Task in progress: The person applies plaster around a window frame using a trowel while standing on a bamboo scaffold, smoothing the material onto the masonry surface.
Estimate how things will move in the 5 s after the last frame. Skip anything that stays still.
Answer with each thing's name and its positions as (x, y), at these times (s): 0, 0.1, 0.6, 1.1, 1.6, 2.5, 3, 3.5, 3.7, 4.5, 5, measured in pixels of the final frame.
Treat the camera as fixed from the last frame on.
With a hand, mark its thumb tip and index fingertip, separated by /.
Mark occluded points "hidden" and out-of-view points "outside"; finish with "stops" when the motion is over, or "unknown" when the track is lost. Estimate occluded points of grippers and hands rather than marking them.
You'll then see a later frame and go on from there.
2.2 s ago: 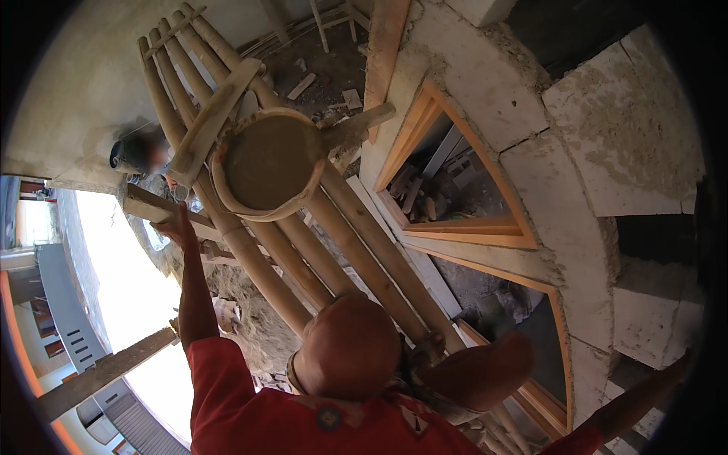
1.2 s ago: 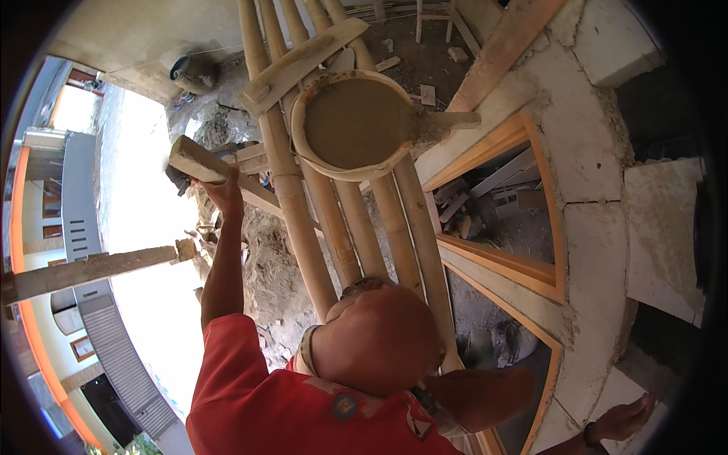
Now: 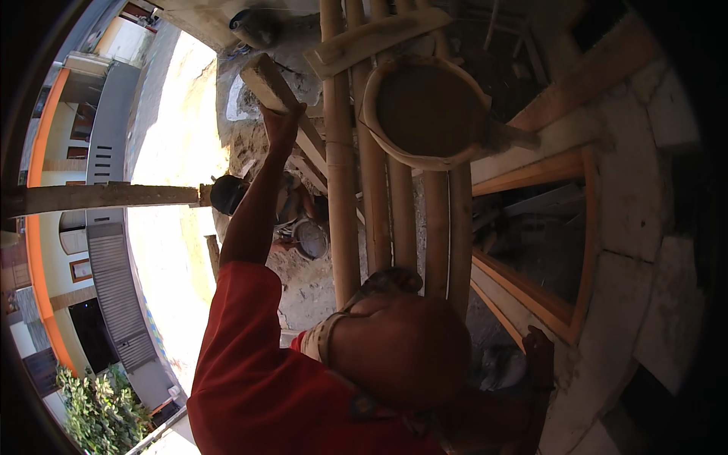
mortar bucket with rope handle: (309, 239) (309, 239) (309, 239) (285, 253) (290, 264) (436, 321) (637, 386) (528, 309) (505, 301) (488, 292) (486, 289)
long wooden plastering float: (378, 40) (378, 40) (378, 40) (378, 40) (378, 40) (378, 40) (378, 40) (378, 40) (378, 40) (385, 40) (392, 13)
left hand: (304, 105)/(277, 99) (311, 95)/(283, 90) (302, 171)/(284, 160) (283, 263)/(268, 252) (263, 255)/(261, 267) (252, 273)/(244, 260) (450, 323)/(465, 285) (510, 246)/(521, 221) (377, 165)/(378, 155) (350, 49)/(343, 36) (364, 25)/(358, 20)
right hand: (528, 339)/(530, 328) (529, 341)/(531, 331) (532, 340)/(532, 331) (526, 337)/(529, 329) (532, 316)/(533, 308) (305, 261)/(292, 219) (416, 326)/(421, 306) (513, 307)/(519, 277) (521, 313)/(515, 314) (506, 341)/(498, 346) (501, 339)/(493, 345)

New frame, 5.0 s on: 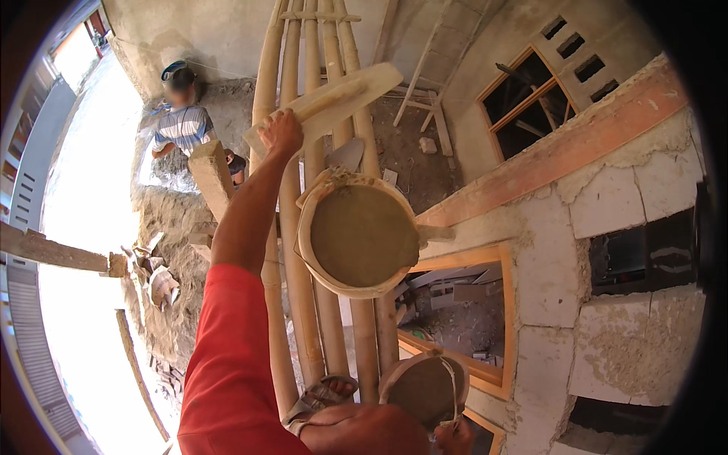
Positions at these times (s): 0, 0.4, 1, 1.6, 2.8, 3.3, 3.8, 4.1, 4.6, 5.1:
mortar bucket with rope handle: (424, 390) (426, 392) (426, 392) (452, 386) (305, 125) (298, 130) (316, 132) stops
long wooden plastering float: (324, 109) (394, 153) (350, 242) (360, 238) stops
left hand: (297, 126)/(291, 117) (345, 154)/(342, 139) (311, 262)/(307, 247) (321, 328)/(320, 302) (334, 327)/(328, 307) (330, 323)/(323, 302) (322, 319)/(317, 296) (314, 317)/(310, 293) unknown
right hand: (446, 424)/(440, 428) (451, 417)/(445, 421) (454, 421)/(455, 431) (515, 396)/(518, 401) (322, 72)/(325, 88) (278, 113)/(283, 117) (313, 262)/(321, 254) (407, 378)/(419, 374) (387, 419)/(393, 410) (405, 424)/(414, 410)

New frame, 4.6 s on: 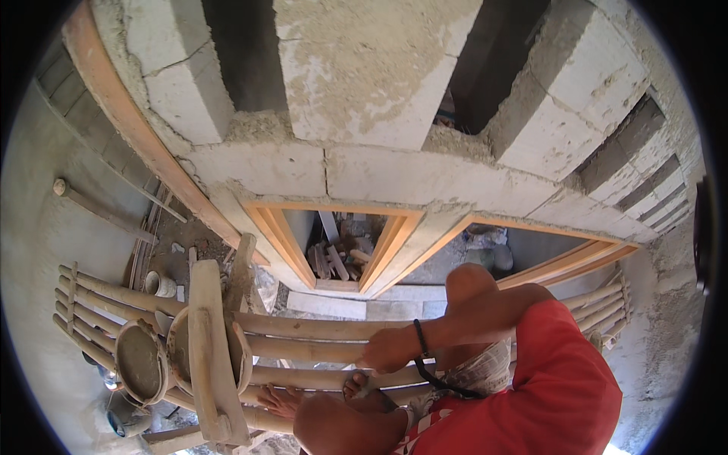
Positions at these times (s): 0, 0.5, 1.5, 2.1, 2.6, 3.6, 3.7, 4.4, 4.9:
right hand: (377, 373)/(373, 364) (376, 370)/(365, 356) (381, 355)/(374, 348) (470, 220)/(465, 225) (481, 214)/(477, 223) (529, 223)/(533, 218) (518, 225)/(527, 222) (482, 244)/(489, 236) (302, 259)/(304, 252)

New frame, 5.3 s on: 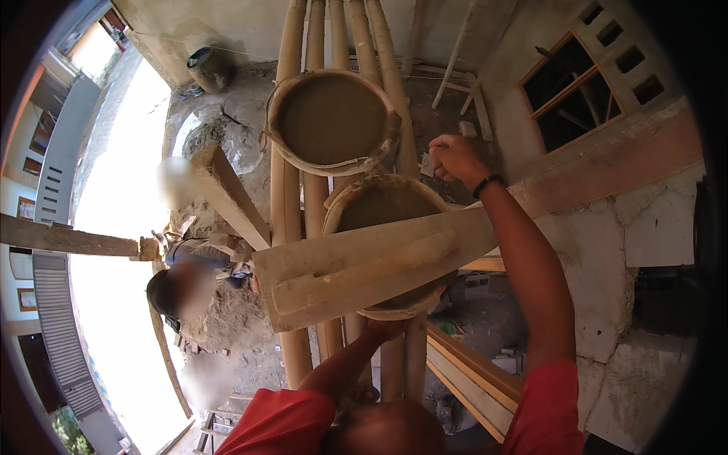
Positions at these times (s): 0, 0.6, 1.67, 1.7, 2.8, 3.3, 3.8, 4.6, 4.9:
metal trowel with wooden handle: (347, 183) (347, 183) (642, 365) (632, 382) hidden outside outside outside outside
left hand: (410, 316)/(411, 297) (409, 321)/(410, 301) (402, 306)/(395, 283) (400, 302)/(394, 279) unknown
right hand: (433, 150)/(430, 151) (391, 152)/(388, 153) (605, 307)/(613, 283) (588, 337)/(600, 316) outside outside outside outside outside

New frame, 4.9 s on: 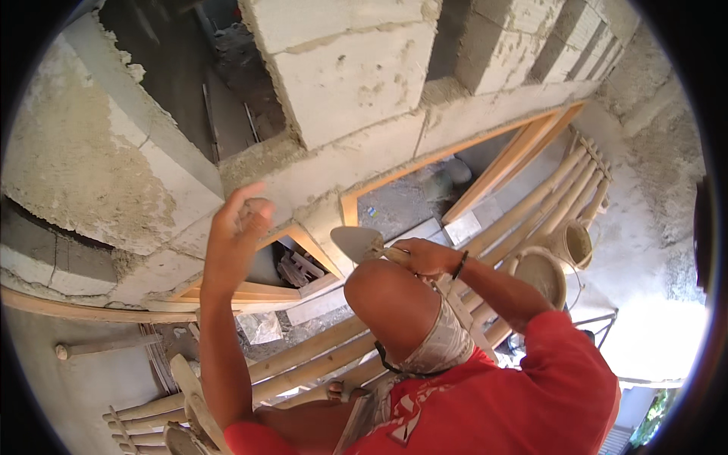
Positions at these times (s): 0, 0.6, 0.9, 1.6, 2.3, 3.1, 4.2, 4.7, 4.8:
metal trowel with wooden handle: (366, 246) (421, 193) (444, 197) (433, 197) (406, 217) (444, 192) (407, 202) (379, 214) (379, 213)
left hand: (265, 212)/(261, 192) (255, 240)/(251, 222) (253, 244)/(250, 226) (258, 246)/(253, 231) (276, 247)/(270, 231) (268, 244)/(262, 229) (276, 244)/(267, 227) (280, 242)/(272, 226) (281, 243)/(273, 227)
right hand: (413, 254)/(412, 246) (411, 224)/(419, 221) (435, 230)/(441, 228) (429, 235)/(436, 219) (422, 257)/(425, 238) (458, 224)/(458, 212) (424, 233)/(425, 221) (407, 231)/(406, 222) (408, 230)/(409, 224)

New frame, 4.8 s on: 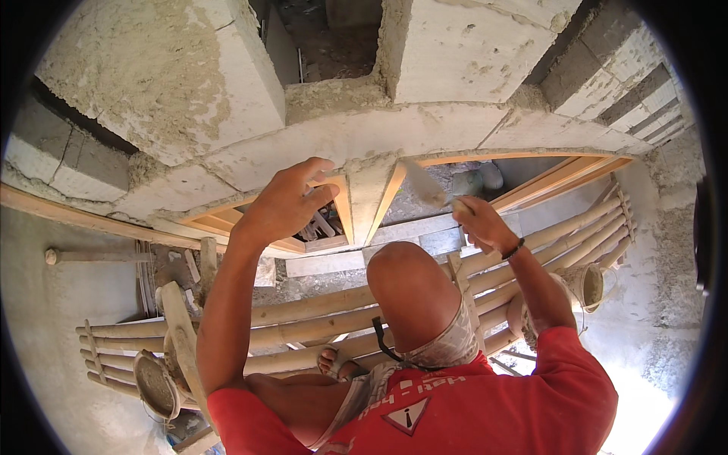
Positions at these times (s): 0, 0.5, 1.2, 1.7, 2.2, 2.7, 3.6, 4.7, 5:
metal trowel with wooden handle: (432, 190) (462, 187) (502, 184) (507, 183) (580, 184) (539, 187) (569, 177) (490, 175) (475, 177)
left hand: (339, 189)/(330, 170) (338, 193)/(332, 171) (331, 203)/(329, 184) (338, 205)/(334, 182) (319, 214)/(313, 195) (336, 221)/(334, 202) (339, 236)/(334, 222) (355, 235)/(347, 216) (349, 235)/(343, 217)
right hand: (457, 216)/(457, 211) (482, 211)/(483, 202) (519, 209)/(516, 204) (525, 207)/(523, 205) (581, 198)/(582, 204) (549, 209)/(551, 204) (574, 196)/(578, 199) (508, 186)/(499, 169) (488, 181)/(475, 171)

